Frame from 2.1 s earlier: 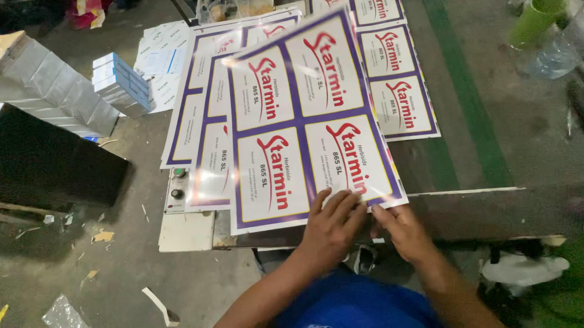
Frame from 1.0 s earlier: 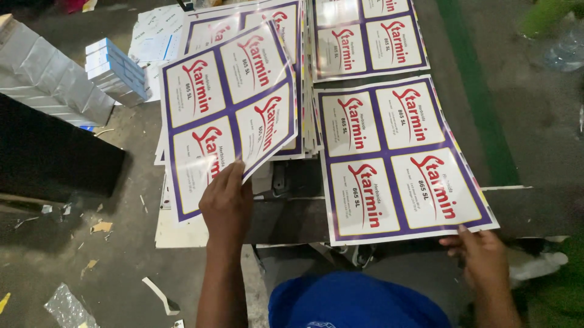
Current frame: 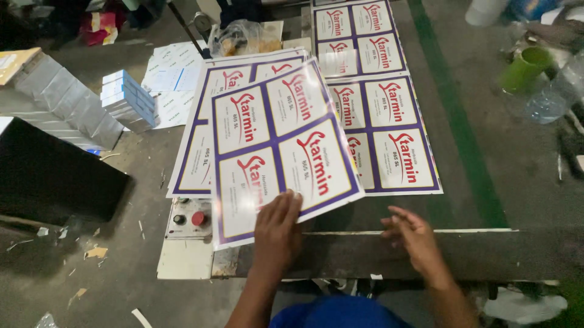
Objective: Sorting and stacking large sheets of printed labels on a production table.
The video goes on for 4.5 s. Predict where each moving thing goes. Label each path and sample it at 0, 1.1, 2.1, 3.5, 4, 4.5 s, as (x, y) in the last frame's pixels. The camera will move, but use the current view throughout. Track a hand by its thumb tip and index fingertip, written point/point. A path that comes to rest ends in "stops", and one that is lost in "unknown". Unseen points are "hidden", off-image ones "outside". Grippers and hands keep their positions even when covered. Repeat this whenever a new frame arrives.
Starmin label sheet: (278, 150) (367, 171) (376, 148) (358, 35) stops
Starmin label sheet: (203, 132) (203, 132) (264, 123) (388, 184) (387, 181) (377, 155)
left hand: (293, 220)/(297, 196) (314, 215)/(305, 194) (254, 181)/(249, 181) (293, 209)/(286, 186) (273, 190)/(272, 183) (278, 196)/(276, 192)
right hand: (396, 218)/(391, 209) (411, 240)/(408, 235) (423, 216)/(417, 220) (454, 248)/(450, 245) (453, 262)/(450, 256) (424, 219)/(422, 215)

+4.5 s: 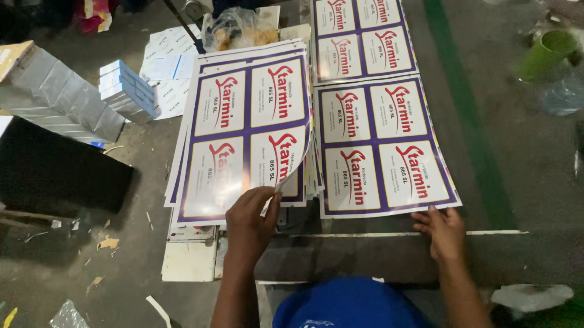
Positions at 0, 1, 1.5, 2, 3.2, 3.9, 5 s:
Starmin label sheet: (381, 146) (362, 60) (362, 60) (362, 60) (362, 60) hidden hidden
Starmin label sheet: (251, 132) (328, 165) (389, 177) (384, 165) (354, 65) stops
Starmin label sheet: hidden (235, 126) (235, 126) (245, 121) (323, 154) (397, 175) (358, 98)
Starmin label sheet: hidden hidden hidden hidden (233, 171) (246, 148) (256, 150)
left hand: (277, 196)/(274, 191) (314, 211)/(305, 196) (283, 207)/(279, 186) (268, 185)/(259, 186) (359, 238)/(351, 213) (288, 226)/(272, 190) (291, 211)/(291, 204)
right hand: (432, 207)/(430, 202) (415, 222)/(408, 218) (471, 245)/(465, 243) (453, 239)/(448, 233) (395, 221)/(387, 215) (465, 248)/(461, 249) (426, 224)/(420, 216)

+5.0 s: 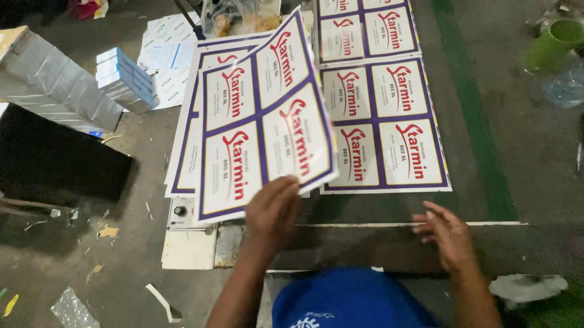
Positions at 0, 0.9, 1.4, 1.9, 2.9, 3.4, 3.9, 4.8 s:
Starmin label sheet: (265, 123) (401, 164) (408, 175) (389, 154) (374, 67) stops
Starmin label sheet: hidden (250, 113) (249, 118) (255, 124) (344, 150) (405, 173) (400, 177) (371, 65)
Starmin label sheet: hidden hidden (302, 172) (302, 172) (302, 172) (258, 123) (260, 123) (298, 153)
left hand: (296, 192)/(296, 184) (278, 204)/(273, 178) (266, 182)/(264, 177) (271, 187)/(269, 183) (336, 221)/(331, 205) (284, 206)/(279, 186) (276, 188)/(272, 186) (346, 221)/(345, 211)
right hand: (430, 213)/(424, 205) (451, 232)/(449, 228) (460, 251)/(456, 247) (431, 218)/(431, 213) (415, 221)/(410, 214) (466, 248)/(463, 242) (457, 258)/(453, 252) (400, 225)/(395, 208)

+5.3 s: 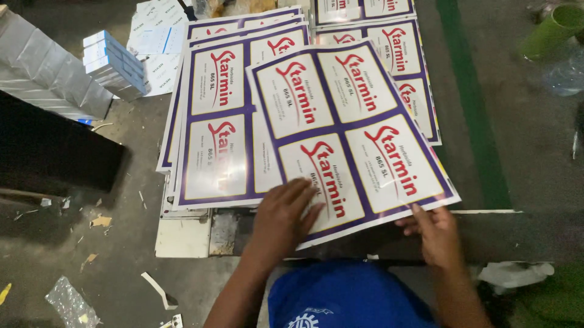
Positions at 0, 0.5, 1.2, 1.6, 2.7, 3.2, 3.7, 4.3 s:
Starmin label sheet: (347, 141) (403, 160) (390, 153) (370, 55) stops
Starmin label sheet: (233, 118) (251, 104) (253, 115) (257, 120) (399, 159) (400, 165) (379, 143) (370, 26)
Starmin label sheet: hidden hidden (309, 162) (309, 162) (246, 107) (250, 112) (248, 115) (272, 137)
left hand: (327, 211)/(318, 194) (276, 192)/(272, 176) (271, 180)/(268, 175) (271, 186)/(268, 176) (290, 193)/(284, 170) (279, 177)/(277, 173) (280, 184)/(277, 178) (337, 209)/(336, 201)
right hand: (415, 207)/(412, 200) (452, 233)/(448, 229) (428, 226)/(426, 221) (431, 211)/(429, 204) (443, 225)/(441, 220) (446, 239)/(444, 236) (425, 212)/(422, 210) (384, 210)/(378, 198)

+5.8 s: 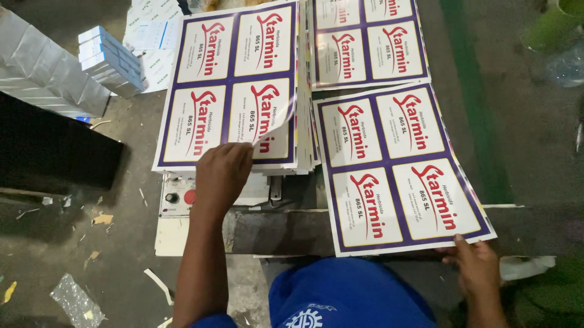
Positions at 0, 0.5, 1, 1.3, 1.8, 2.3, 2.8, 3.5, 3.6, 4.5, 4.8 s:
Starmin label sheet: (397, 166) (379, 135) (348, 14) (348, 14) (348, 14) (348, 14) (348, 14) (348, 14) (348, 14) (348, 14) hidden
Starmin label sheet: (233, 87) (237, 111) (283, 144) (295, 161) (300, 168) (383, 167) (373, 152) outside stops
Starmin label sheet: hidden hidden (207, 103) (207, 103) (207, 103) (207, 103) (214, 102) (219, 102) (217, 95) (302, 182) (389, 157)
left hand: (252, 155)/(250, 152) (265, 174)/(261, 173) (340, 219)/(337, 212) (356, 232)/(354, 221) (361, 242)/(362, 230) (281, 180)/(268, 157) (262, 168)/(259, 159) (247, 152)/(240, 155) (231, 137)/(222, 141) (327, 206)/(324, 190) (280, 171)/(268, 150)
right hand: (457, 236)/(454, 233) (428, 191)/(423, 188) (379, 220)/(373, 202) (375, 227)/(362, 220) (372, 216)/(365, 219) (448, 223)/(443, 222) (442, 201)/(439, 200) (429, 197)/(428, 188) (418, 202)/(415, 191) (401, 196)/(396, 193) (452, 212)/(448, 210)

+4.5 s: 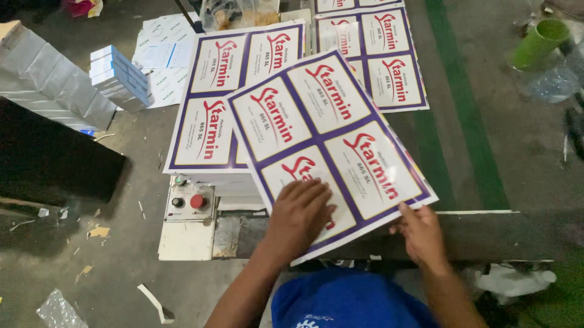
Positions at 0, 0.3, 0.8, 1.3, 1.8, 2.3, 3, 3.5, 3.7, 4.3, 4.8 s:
Starmin label sheet: (324, 150) (392, 157) (386, 141) (386, 94) stops
Starmin label sheet: (230, 91) (230, 91) (242, 95) (244, 95) (243, 86) (225, 78) (381, 94) (406, 109) (397, 97) (407, 14) (407, 14)
Starmin label sheet: hidden hidden hidden hidden (266, 111) (266, 111) (266, 111) (270, 71) (269, 74) (272, 41) (327, 93)
left hand: (333, 208)/(330, 192) (287, 175)/(277, 155) (268, 167)/(264, 165) (251, 158)/(245, 158) (208, 118)/(206, 126) (208, 129)/(208, 133) (322, 192)/(324, 179) (272, 178)/(270, 170) (276, 183)/(269, 177) (270, 163)/(268, 156) (364, 196)/(362, 178)
right hand: (403, 205)/(398, 201) (452, 223)/(449, 221) (440, 204)/(437, 203) (423, 183)/(424, 174) (409, 197)/(406, 188) (381, 192)/(376, 180) (417, 193)/(414, 191) (448, 190)/(446, 190) (428, 178)/(426, 177) (406, 167)/(404, 159) (373, 185)/(366, 183)

